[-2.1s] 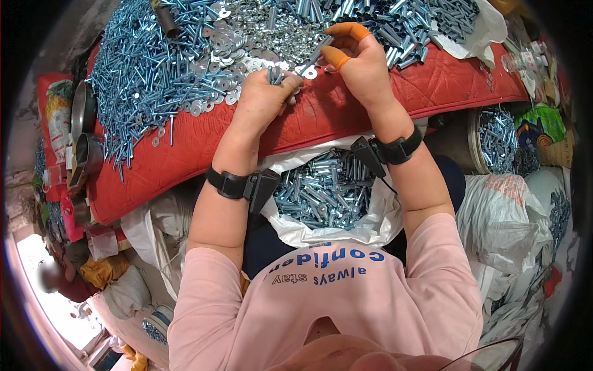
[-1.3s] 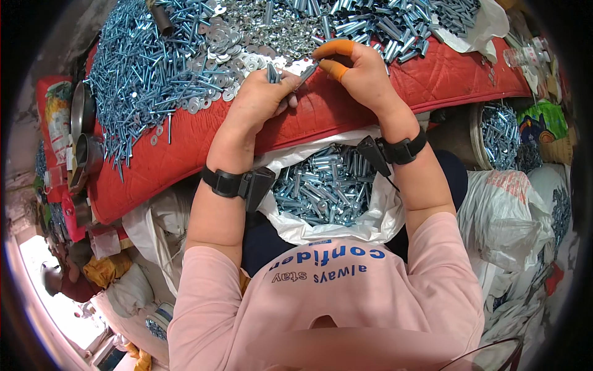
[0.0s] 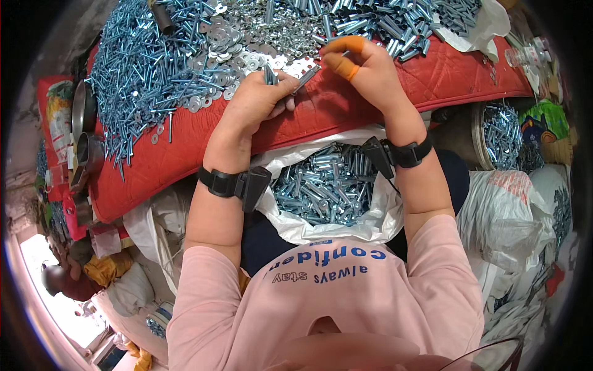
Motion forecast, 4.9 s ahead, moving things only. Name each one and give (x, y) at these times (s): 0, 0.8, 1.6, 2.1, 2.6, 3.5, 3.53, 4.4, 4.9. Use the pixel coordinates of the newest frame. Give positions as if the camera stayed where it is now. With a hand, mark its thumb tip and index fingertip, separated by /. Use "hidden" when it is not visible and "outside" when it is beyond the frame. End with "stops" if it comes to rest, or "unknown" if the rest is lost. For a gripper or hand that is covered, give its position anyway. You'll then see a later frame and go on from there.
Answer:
bunch of blue steel bolts: (270, 75) (285, 77) (268, 69) (269, 71) (267, 70) (273, 74) (273, 74) (272, 75) (275, 90)
steel anchor sleeve: hidden hidden (324, 45) (307, 64) (295, 66) (303, 78) (302, 79) (302, 80) (313, 101)
left hand: (294, 81)/(298, 90) (302, 86)/(306, 94) (286, 71)/(288, 78) (295, 67)/(298, 76) (286, 70)/(289, 81) (295, 78)/(297, 88) (294, 78)/(296, 88) (292, 80)/(290, 88) (298, 92)/(301, 98)
right hand: (324, 62)/(324, 55) (313, 61)/(309, 52) (330, 44)/(327, 35) (312, 68)/(306, 57) (315, 60)/(321, 51) (319, 66)/(313, 57) (317, 66)/(313, 58) (321, 65)/(323, 62) (313, 71)/(313, 68)

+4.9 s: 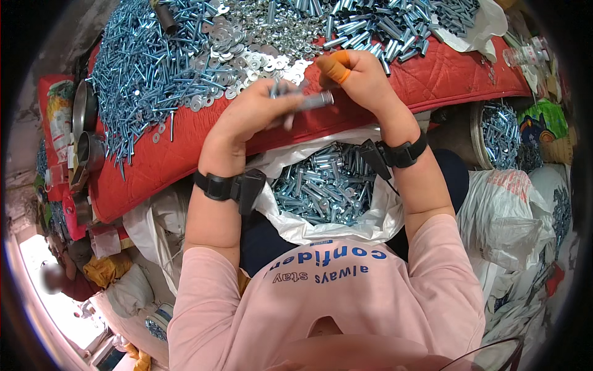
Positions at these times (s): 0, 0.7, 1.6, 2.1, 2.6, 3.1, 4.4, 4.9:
bunch of blue steel bolts: (277, 89) (284, 71) (276, 68) (274, 67) (272, 66) (269, 68) (272, 68) (279, 72)
steel anchor sleeve: hidden hidden (318, 58) (305, 63) (305, 65) (331, 46) (306, 63) (313, 75)
left hand: (299, 91)/(302, 98) (308, 79)/(314, 80) (300, 71)/(298, 76) (297, 67)/(302, 77) (298, 67)/(305, 78) (294, 66)/(299, 75) (296, 69)/(299, 80) (305, 76)/(310, 88)
right hand: (314, 71)/(315, 68) (317, 59)/(315, 54) (332, 56)/(326, 49) (329, 50)/(330, 46) (322, 58)/(322, 48) (338, 47)/(337, 38) (327, 56)/(325, 46) (328, 67)/(324, 56)

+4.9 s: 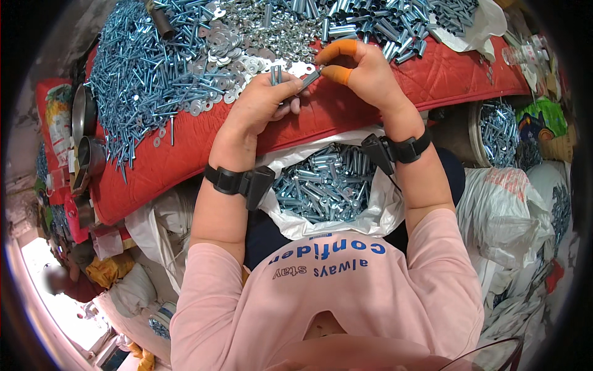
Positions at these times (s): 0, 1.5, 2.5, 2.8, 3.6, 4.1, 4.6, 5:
bunch of blue steel bolts: (276, 76) (273, 77) (287, 79) (292, 82) (282, 72) (277, 73) (271, 68) (283, 73)
steel anchor sleeve: hidden hidden hidden hidden (330, 47) (323, 41) (292, 62) (304, 72)
left hand: (302, 80)/(307, 91) (297, 83)/(298, 92) (303, 81)/(311, 88) (310, 85)/(319, 93) (296, 76)/(302, 83) (295, 76)/(295, 78) (286, 69)/(292, 75) (295, 78)/(300, 87)
right hand: (325, 70)/(321, 59) (327, 71)/(328, 63) (316, 62)/(316, 56) (311, 67)/(307, 60) (334, 52)/(329, 36) (320, 49)/(321, 41) (316, 59)/(316, 46) (315, 62)/(310, 52)

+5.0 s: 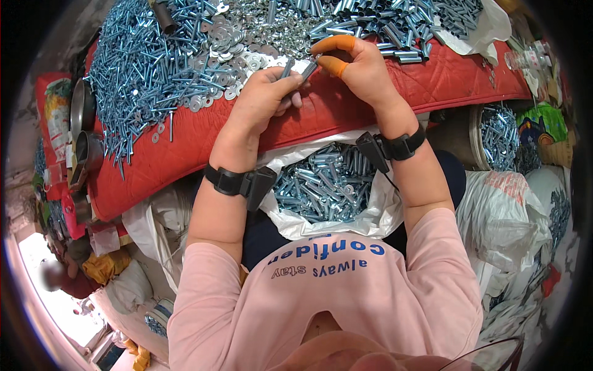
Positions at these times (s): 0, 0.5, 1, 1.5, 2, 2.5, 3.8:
left hand: (298, 76)/(303, 84) (298, 78)/(300, 87) (299, 79)/(300, 87) (298, 81)/(302, 88) (303, 83)/(316, 89) (305, 72)/(308, 81) (298, 73)/(298, 76)
right hand: (320, 60)/(315, 50) (326, 60)/(328, 53) (326, 67)/(327, 57) (326, 66)/(326, 57) (310, 65)/(310, 58) (318, 68)/(313, 54) (343, 60)/(330, 52)

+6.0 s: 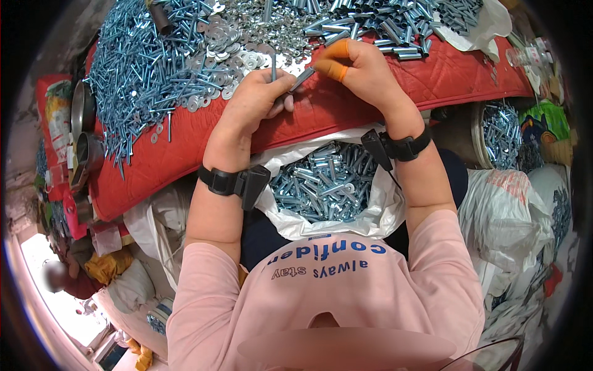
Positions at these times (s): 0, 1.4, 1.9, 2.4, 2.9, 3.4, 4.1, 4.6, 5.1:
steel anchor sleeve: hidden hidden (312, 31) (311, 53) (293, 57) (298, 59) (306, 69) (305, 73) (305, 75)
blue steel bolt: (273, 69) (306, 67) (298, 61) (296, 65) (291, 60) (296, 61) (304, 72) (303, 75) (304, 76)
left hand: (294, 76)/(299, 88) (308, 79)/(309, 88) (293, 68)/(299, 72) (290, 72)/(293, 75) (288, 64)/(292, 70) (289, 67)/(292, 73) (297, 72)/(308, 76) (297, 75)/(300, 81) (295, 75)/(299, 82)
right hand: (325, 58)/(325, 49) (315, 51)/(313, 45) (315, 41)/(310, 31) (323, 52)/(317, 43) (320, 51)/(320, 42) (328, 39)/(319, 34) (318, 51)/(308, 43) (317, 62)/(316, 55) (325, 57)/(325, 48)

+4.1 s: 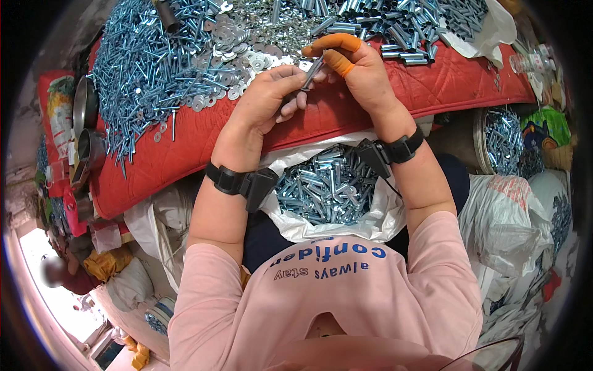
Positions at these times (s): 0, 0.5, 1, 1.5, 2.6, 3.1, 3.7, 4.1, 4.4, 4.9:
left hand: (304, 74)/(315, 79) (304, 78)/(306, 83) (302, 78)/(306, 84) (301, 78)/(303, 86) (238, 116)/(241, 104) (176, 101)/(168, 69) (172, 92)/(171, 80) (170, 91)/(168, 80) (159, 91)/(157, 79) (157, 87)/(156, 77)
right hand: (325, 54)/(316, 45) (324, 65)/(323, 57) (333, 61)/(333, 52) (333, 60)/(332, 55) (345, 62)/(355, 64) (345, 62)/(357, 67) (344, 63)/(356, 69) (344, 65)/(356, 69) (342, 64)/(353, 68) (341, 64)/(352, 66)

